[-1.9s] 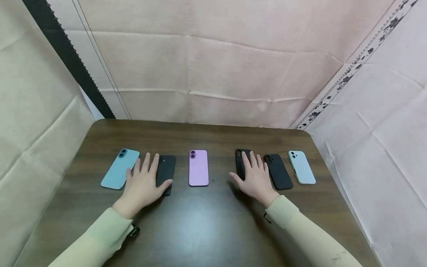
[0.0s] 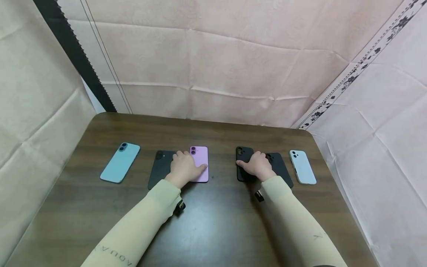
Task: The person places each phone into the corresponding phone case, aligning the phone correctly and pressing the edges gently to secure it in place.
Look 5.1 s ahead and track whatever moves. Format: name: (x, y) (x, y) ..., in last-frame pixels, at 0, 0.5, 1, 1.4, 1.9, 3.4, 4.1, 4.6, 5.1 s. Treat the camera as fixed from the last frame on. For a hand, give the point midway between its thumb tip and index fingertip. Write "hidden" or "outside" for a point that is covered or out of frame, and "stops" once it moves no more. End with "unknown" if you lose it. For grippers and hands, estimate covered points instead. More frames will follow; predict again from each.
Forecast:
black phone case: (246, 164) (245, 165) (246, 165) (245, 164) (245, 165) (242, 167) (232, 163) (221, 162) (218, 163)
right hand: (247, 158) (245, 159) (245, 159) (245, 159) (245, 158) (245, 156) (235, 151) (226, 153) (222, 155)

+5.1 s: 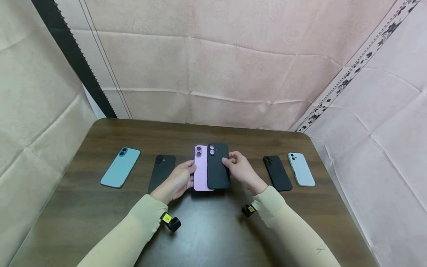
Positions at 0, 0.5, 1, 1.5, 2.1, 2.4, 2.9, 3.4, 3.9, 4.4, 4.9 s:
black phone case: (218, 166) (214, 169) (212, 169) (212, 169) (210, 171) stops
left hand: (196, 162) (204, 166) (205, 168) (205, 168) (205, 169) (204, 168) (202, 168) (200, 169) stops
right hand: (222, 158) (219, 161) (219, 162) (219, 162) (218, 163) (218, 164) (215, 166) (214, 165) (214, 165) (214, 168) (215, 163)

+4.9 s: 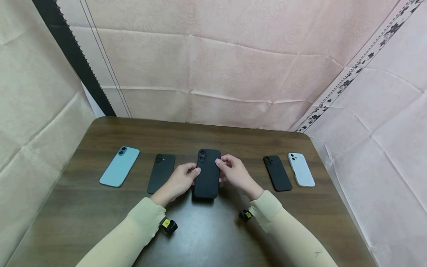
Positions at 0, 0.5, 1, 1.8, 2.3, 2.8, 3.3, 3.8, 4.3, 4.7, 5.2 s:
left hand: (197, 167) (198, 168) (200, 171) (201, 170) (197, 165) (195, 160) (194, 162) (193, 164) (194, 162) stops
right hand: (215, 163) (216, 160) (216, 158) (214, 160) (212, 166) (211, 166) (210, 167) stops

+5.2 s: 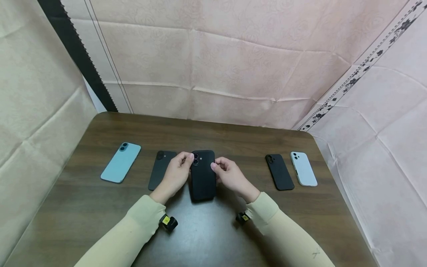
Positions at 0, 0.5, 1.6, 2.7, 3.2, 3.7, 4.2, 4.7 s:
black phone case: (203, 175) (203, 176) (204, 175) (211, 164) (210, 165) (212, 161) stops
left hand: (193, 157) (192, 158) (197, 162) (201, 168) (202, 169) (204, 175) stops
right hand: (209, 166) (209, 167) (210, 166) (218, 157) (218, 157) (221, 155) stops

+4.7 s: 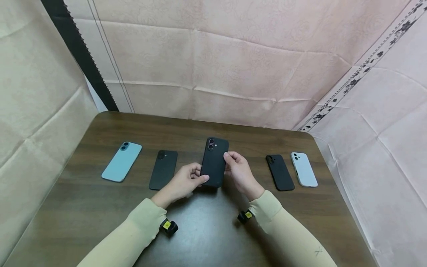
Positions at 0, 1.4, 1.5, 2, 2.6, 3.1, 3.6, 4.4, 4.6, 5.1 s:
black phone case: (214, 162) (203, 158) (202, 158) (205, 166) (206, 170) (207, 171) stops
left hand: (206, 176) (194, 162) (194, 162) (198, 167) (197, 169) (198, 169) (197, 169) (199, 172) stops
right hand: (221, 155) (206, 172) (206, 172) (214, 166) (215, 168) (215, 170) (214, 169) (215, 172) stops

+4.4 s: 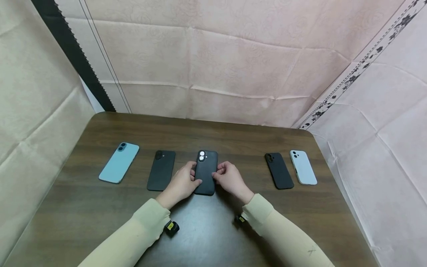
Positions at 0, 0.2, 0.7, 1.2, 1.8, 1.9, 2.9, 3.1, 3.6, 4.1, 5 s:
left hand: (197, 172) (198, 172) (197, 173) (196, 176) (196, 175) (196, 175) (196, 174) (196, 174) (178, 166) (167, 166) (163, 169)
right hand: (214, 172) (213, 173) (212, 173) (210, 173) (209, 174) (209, 174) (208, 174) (208, 174) (225, 163) (244, 161) (275, 162)

